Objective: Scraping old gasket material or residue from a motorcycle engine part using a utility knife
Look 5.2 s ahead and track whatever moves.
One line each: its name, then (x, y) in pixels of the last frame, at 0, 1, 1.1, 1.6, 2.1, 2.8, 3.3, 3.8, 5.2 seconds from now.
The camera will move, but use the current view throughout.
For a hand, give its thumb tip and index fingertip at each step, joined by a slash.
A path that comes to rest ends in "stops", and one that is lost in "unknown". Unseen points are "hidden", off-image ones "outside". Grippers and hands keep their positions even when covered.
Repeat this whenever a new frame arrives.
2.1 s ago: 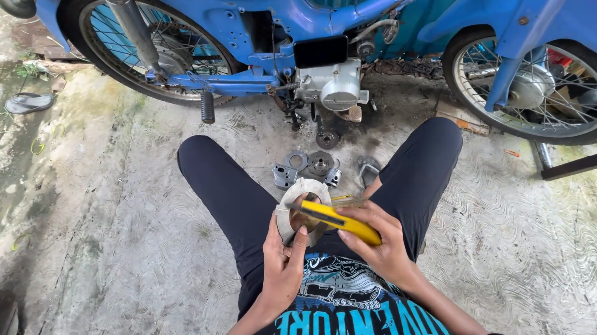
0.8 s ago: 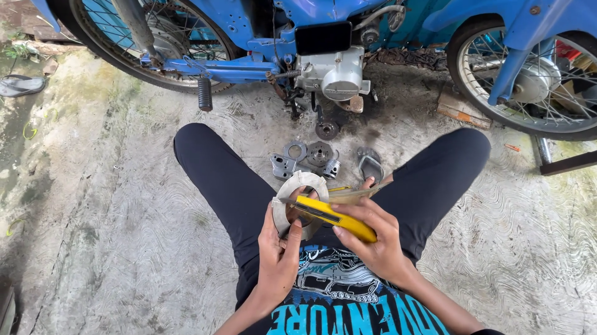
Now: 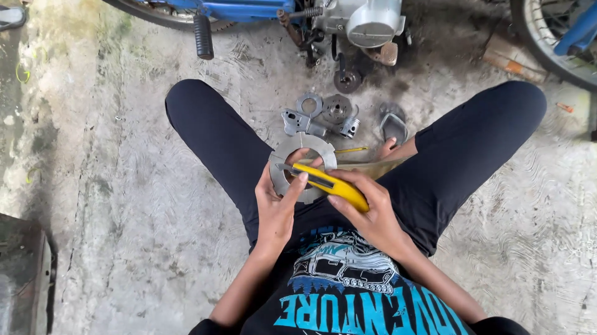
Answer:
gray metal ring plate: (302, 167) (299, 146) (303, 148) (311, 147) (316, 154) (330, 183) (332, 187) stops
yellow utility knife: (328, 184) (320, 169) (322, 168) (330, 167) (334, 170) (354, 176) (357, 181) (345, 189) (342, 193)
left hand: (304, 175)/(287, 142) (294, 148)/(293, 140) (298, 149)/(298, 141) (309, 145)/(309, 138) (315, 155)/(311, 147) (325, 180)/(314, 171) (326, 187)/(319, 172) (327, 196)/(318, 177) (326, 195)/(316, 178)
right hand: (330, 198)/(331, 174) (353, 52)/(360, 20) (353, 45)/(362, 14) (358, 56)/(366, 24) (344, 159)/(355, 134) (359, 190)/(360, 174) (357, 186)/(358, 173) (347, 195)/(345, 183) (343, 199)/(341, 186)

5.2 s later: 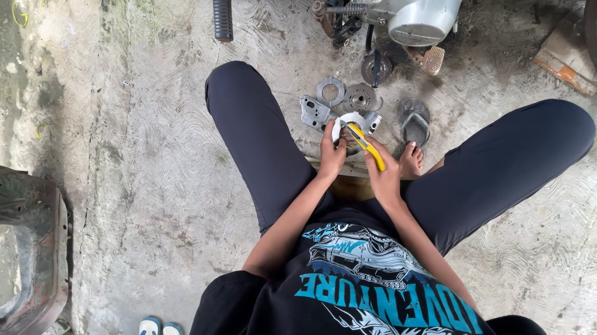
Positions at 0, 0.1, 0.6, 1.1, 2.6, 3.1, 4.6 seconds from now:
yellow utility knife: (366, 145) (374, 141) (364, 145) (369, 141) (363, 139) (367, 135) (366, 129)
right hand: (366, 151)/(365, 137) (371, 149)/(371, 134) (365, 152)/(365, 137) (368, 148)/(368, 133) (365, 145)/(365, 131) (367, 143)/(366, 129) (366, 138)/(366, 123)

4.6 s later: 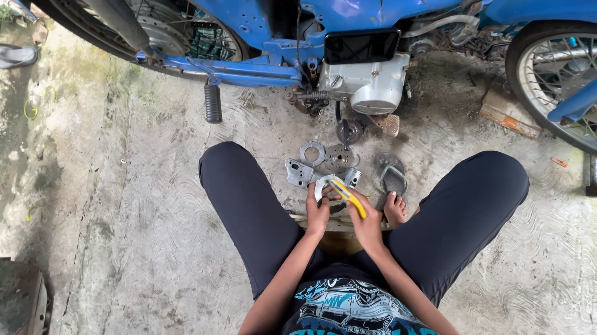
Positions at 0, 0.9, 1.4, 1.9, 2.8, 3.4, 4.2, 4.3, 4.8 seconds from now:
left hand: (325, 199)/(312, 181) (324, 194)/(311, 177) (323, 193)/(311, 176) (324, 194)/(311, 176) (324, 192)/(311, 173) stops

